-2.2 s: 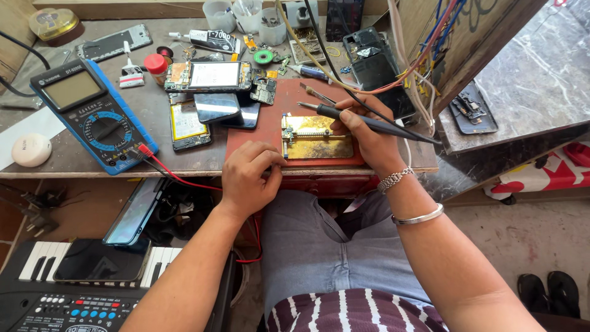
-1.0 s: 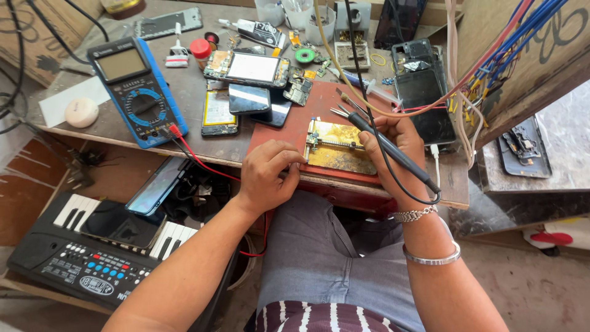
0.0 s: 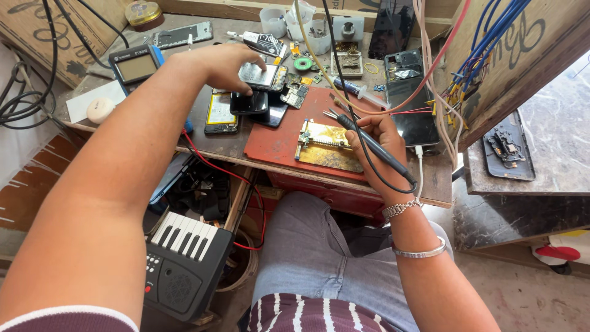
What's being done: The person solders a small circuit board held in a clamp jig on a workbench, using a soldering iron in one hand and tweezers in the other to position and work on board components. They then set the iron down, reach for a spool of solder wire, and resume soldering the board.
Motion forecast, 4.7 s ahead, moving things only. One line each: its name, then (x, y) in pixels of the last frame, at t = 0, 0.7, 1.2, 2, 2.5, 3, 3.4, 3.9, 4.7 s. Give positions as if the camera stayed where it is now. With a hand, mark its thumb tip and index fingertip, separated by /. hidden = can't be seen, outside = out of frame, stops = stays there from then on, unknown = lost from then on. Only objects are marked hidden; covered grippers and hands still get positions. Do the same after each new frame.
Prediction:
opened phone with white panel and exposed circuits: (255, 75) (251, 56) (210, 12) (215, 40) (210, 46) (205, 53) stops
black phone screen: (249, 101) (249, 101) (249, 101) (249, 101) (249, 101) (255, 79) (251, 76) (229, 96) (228, 94)
left hand: (254, 97)/(272, 68) (257, 78)/(250, 39) (233, 31)/(199, 13) (235, 56)/(184, 3) (269, 54)/(228, 24) (274, 92)/(236, 47) (267, 93)/(231, 52) (245, 113)/(209, 80) (242, 104)/(214, 80)

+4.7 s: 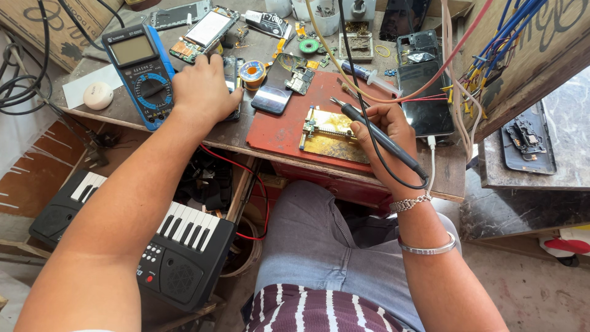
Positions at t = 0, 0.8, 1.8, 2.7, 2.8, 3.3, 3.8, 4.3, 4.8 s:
black phone screen: (229, 78) (215, 79) stops
orange and blue solder wire spool: (253, 75) (249, 70) (267, 85) (272, 98) (272, 98) (280, 101) (284, 95) (325, 84) (328, 77)
left hand: (244, 89)/(215, 64) (261, 74)/(255, 46) (258, 97)/(282, 55) (274, 114)/(278, 78) (271, 112)/(279, 78) (271, 113)/(288, 77) (282, 107)/(292, 72) (320, 87)/(342, 52) (316, 88)/(331, 50)

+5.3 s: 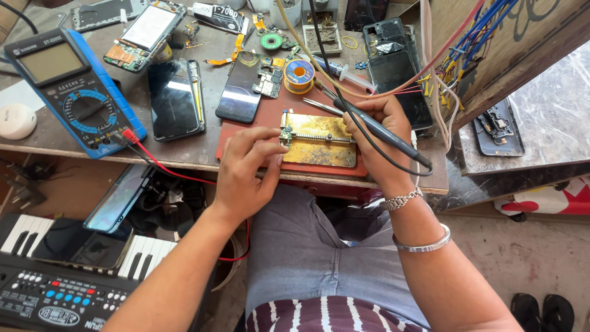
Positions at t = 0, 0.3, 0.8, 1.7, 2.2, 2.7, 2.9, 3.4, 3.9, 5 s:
soldering iron with dark handle: (374, 127) (376, 127) (377, 130) (374, 130) (373, 129) (372, 129) (373, 129) (386, 138) (394, 133) (391, 124)
left hand: (277, 158)/(281, 149) (278, 169)/(283, 163) (278, 166)/(279, 153) stops
right hand: (348, 116)/(360, 108) (348, 116)/(359, 109) (347, 119)/(360, 111) (345, 119)/(358, 111) (345, 119)/(358, 110) (344, 119)/(356, 110) (345, 119)/(357, 110) (363, 132)/(364, 117) (385, 130)/(375, 119) (394, 111)/(377, 119)

